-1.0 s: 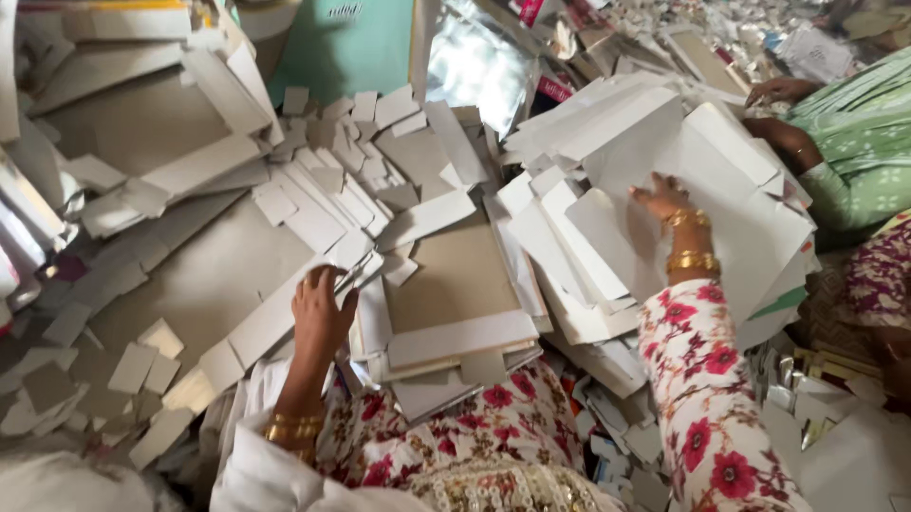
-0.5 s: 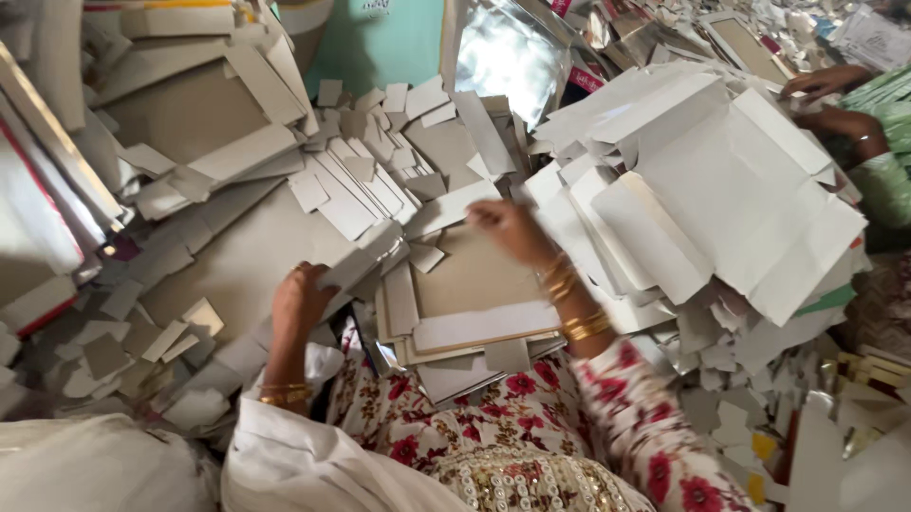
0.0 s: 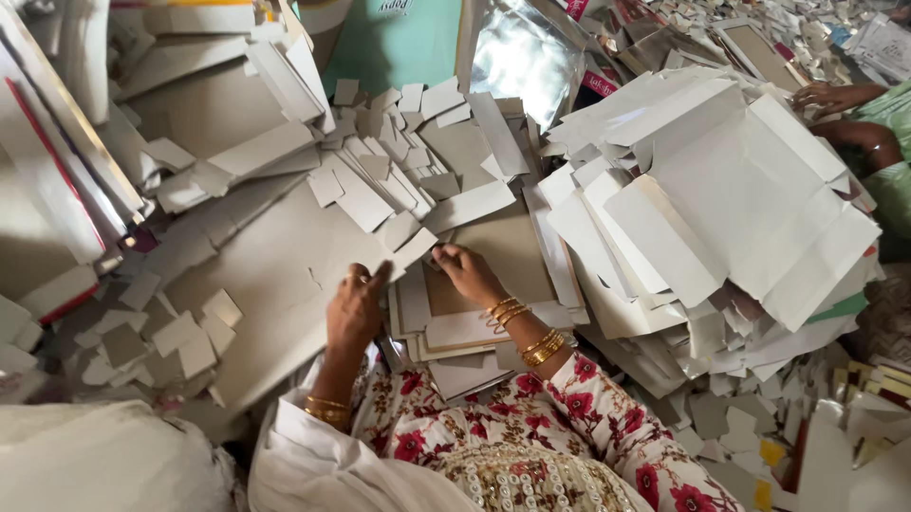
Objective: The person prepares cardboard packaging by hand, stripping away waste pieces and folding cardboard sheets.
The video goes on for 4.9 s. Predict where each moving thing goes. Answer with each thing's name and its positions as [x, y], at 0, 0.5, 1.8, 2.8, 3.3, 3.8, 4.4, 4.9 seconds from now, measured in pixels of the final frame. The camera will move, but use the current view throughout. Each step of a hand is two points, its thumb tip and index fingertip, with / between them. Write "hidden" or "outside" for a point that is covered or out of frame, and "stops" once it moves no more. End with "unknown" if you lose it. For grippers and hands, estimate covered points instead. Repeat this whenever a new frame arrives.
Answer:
grey cardboard sheet with white flaps: [285, 287] [317, 301] [324, 300] [338, 290] [338, 297] [342, 288] [337, 291] [342, 297]
left hand: [369, 299]/[391, 270] [422, 319]/[444, 300] [459, 328]/[436, 276] [461, 326]/[438, 278] [466, 328]/[439, 274] [462, 343]/[440, 276] [461, 338]/[435, 274] [466, 332]/[439, 275]
right hand: [437, 254]/[441, 253] [465, 276]/[462, 273] [448, 288]/[451, 280] [462, 281]/[454, 282] [479, 281]/[486, 279] [463, 315]/[462, 307] [467, 309]/[465, 312] [479, 307]/[480, 309]

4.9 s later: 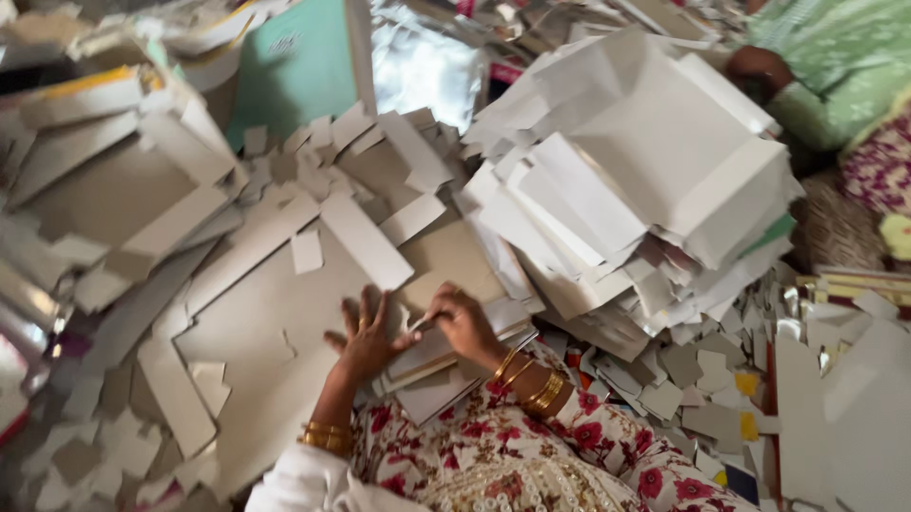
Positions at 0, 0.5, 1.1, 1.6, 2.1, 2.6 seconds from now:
grey cardboard sheet with white flaps: [285, 338] [287, 362] [305, 324] [330, 311] [331, 312] [342, 300]
left hand: [424, 341]/[385, 289] [437, 402]/[398, 325] [442, 408]/[420, 341] [443, 411]/[426, 336] [445, 392]/[419, 331] [449, 281]/[452, 241]
right hand: [430, 314]/[430, 317] [422, 186]/[436, 152] [345, 304]/[369, 252] [406, 307]/[428, 263] [448, 280]/[461, 265] [472, 263]/[472, 258]

